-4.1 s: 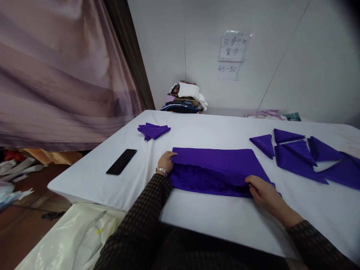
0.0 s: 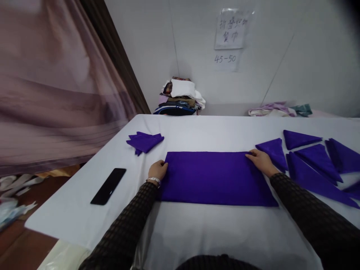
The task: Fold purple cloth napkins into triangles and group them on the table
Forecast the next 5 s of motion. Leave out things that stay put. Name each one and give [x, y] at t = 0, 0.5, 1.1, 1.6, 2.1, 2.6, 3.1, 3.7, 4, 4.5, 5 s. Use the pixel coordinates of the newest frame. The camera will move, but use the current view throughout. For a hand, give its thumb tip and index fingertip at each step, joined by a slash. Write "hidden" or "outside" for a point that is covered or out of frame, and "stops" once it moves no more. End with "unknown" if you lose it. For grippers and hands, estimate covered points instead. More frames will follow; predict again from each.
purple cloth napkin: [213, 176] [210, 176] [208, 176] [213, 174] [215, 185] [215, 185] [215, 185] [215, 185] [215, 185] [215, 185] [209, 178]
left hand: [167, 163]/[166, 166] [167, 163]/[166, 166] [168, 162]/[165, 165] [184, 184]/[182, 173] [200, 206]/[198, 186] [207, 208]/[203, 187] [199, 225]/[196, 200] [169, 202]/[164, 187] [178, 204]/[175, 188] [182, 194]/[178, 179] [180, 194]/[178, 180]
right hand: [246, 155]/[247, 155] [246, 153]/[247, 152] [247, 152]/[248, 149] [222, 186]/[220, 172] [232, 210]/[231, 187] [240, 220]/[239, 193] [230, 230]/[224, 205] [255, 221]/[251, 199] [243, 220]/[237, 199] [250, 167]/[251, 161] [249, 153]/[249, 154]

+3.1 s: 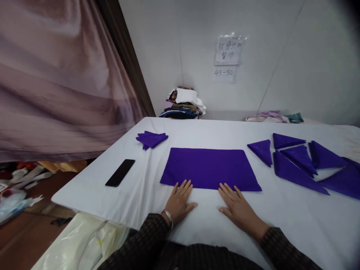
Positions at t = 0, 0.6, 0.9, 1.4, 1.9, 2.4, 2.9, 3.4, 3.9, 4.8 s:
left hand: [195, 205]/[194, 186] [171, 186]/[167, 175] [178, 189]/[176, 177] [182, 182]/[179, 170] [180, 181]/[179, 171] [180, 182]/[178, 172] [181, 180]/[179, 171] [181, 179]/[179, 170] [235, 201]/[230, 181] [171, 161]/[170, 158]
right hand: [220, 209]/[217, 190] [242, 203]/[240, 187] [231, 201]/[228, 185] [241, 161]/[242, 157] [241, 151]/[242, 152] [242, 149]/[242, 149] [188, 203]/[189, 181] unknown

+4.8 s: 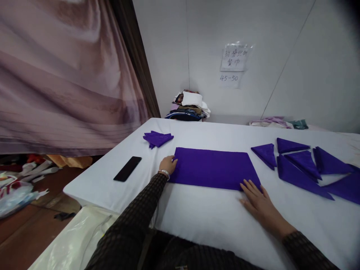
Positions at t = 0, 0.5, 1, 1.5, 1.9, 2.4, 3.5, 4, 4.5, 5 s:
left hand: [176, 159]/[175, 157] [178, 152]/[177, 154] [176, 153]/[175, 154] [174, 156]/[175, 151] [171, 182]/[176, 176] [207, 180]/[208, 170] [203, 160]/[201, 154] [204, 160]/[201, 154] [186, 150]/[180, 146] [185, 150]/[178, 145]
right hand: [241, 200]/[239, 185] [231, 202]/[228, 189] [232, 202]/[228, 189] [231, 199]/[229, 187] [231, 198]/[228, 185] [202, 182]/[206, 169] [201, 162]/[205, 155] [232, 157]/[236, 152] [233, 158]/[237, 153] [203, 156]/[207, 149]

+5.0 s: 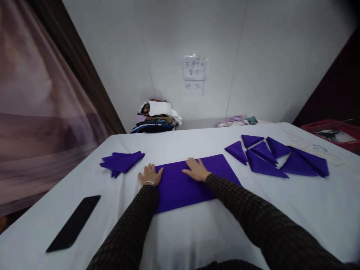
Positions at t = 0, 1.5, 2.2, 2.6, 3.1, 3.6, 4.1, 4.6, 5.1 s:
right hand: [184, 171]/[186, 161] [193, 182]/[192, 170] [212, 193]/[210, 178] [213, 194]/[211, 179] [213, 193]/[212, 178] [200, 197]/[200, 180] [239, 187]/[240, 176] [199, 201]/[197, 184] [226, 184]/[226, 172]

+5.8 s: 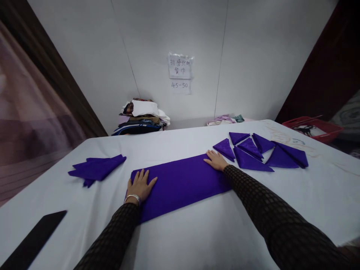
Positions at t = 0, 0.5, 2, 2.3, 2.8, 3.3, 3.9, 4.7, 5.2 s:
purple cloth napkin: [177, 184] [177, 184] [184, 196] [191, 229] [203, 203] [204, 197] [204, 195] [202, 197] [200, 197]
left hand: [155, 178]/[148, 170] [155, 178]/[148, 170] [137, 255]/[146, 247] outside [163, 182]/[179, 195] [182, 194]/[180, 191] [177, 194]/[177, 190] [174, 194]/[171, 184] [171, 195]/[172, 185]
right hand: [204, 159]/[206, 152] [205, 184]/[204, 171] [172, 246]/[161, 223] outside [219, 188]/[216, 186] [219, 188]/[216, 185] [225, 188]/[222, 183] [222, 180]/[219, 176] unknown

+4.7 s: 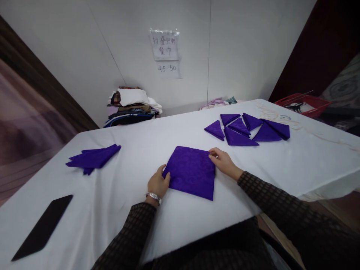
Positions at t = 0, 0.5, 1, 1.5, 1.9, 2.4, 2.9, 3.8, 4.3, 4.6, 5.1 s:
left hand: [168, 172]/[165, 165] [165, 174]/[166, 166] [163, 174]/[166, 166] [163, 174]/[166, 166] [162, 175]/[166, 166] [163, 174]/[167, 166] [188, 186]/[185, 171] [186, 183]/[185, 170] [185, 183]/[185, 170] [185, 183]/[185, 170] [171, 168]/[168, 161]

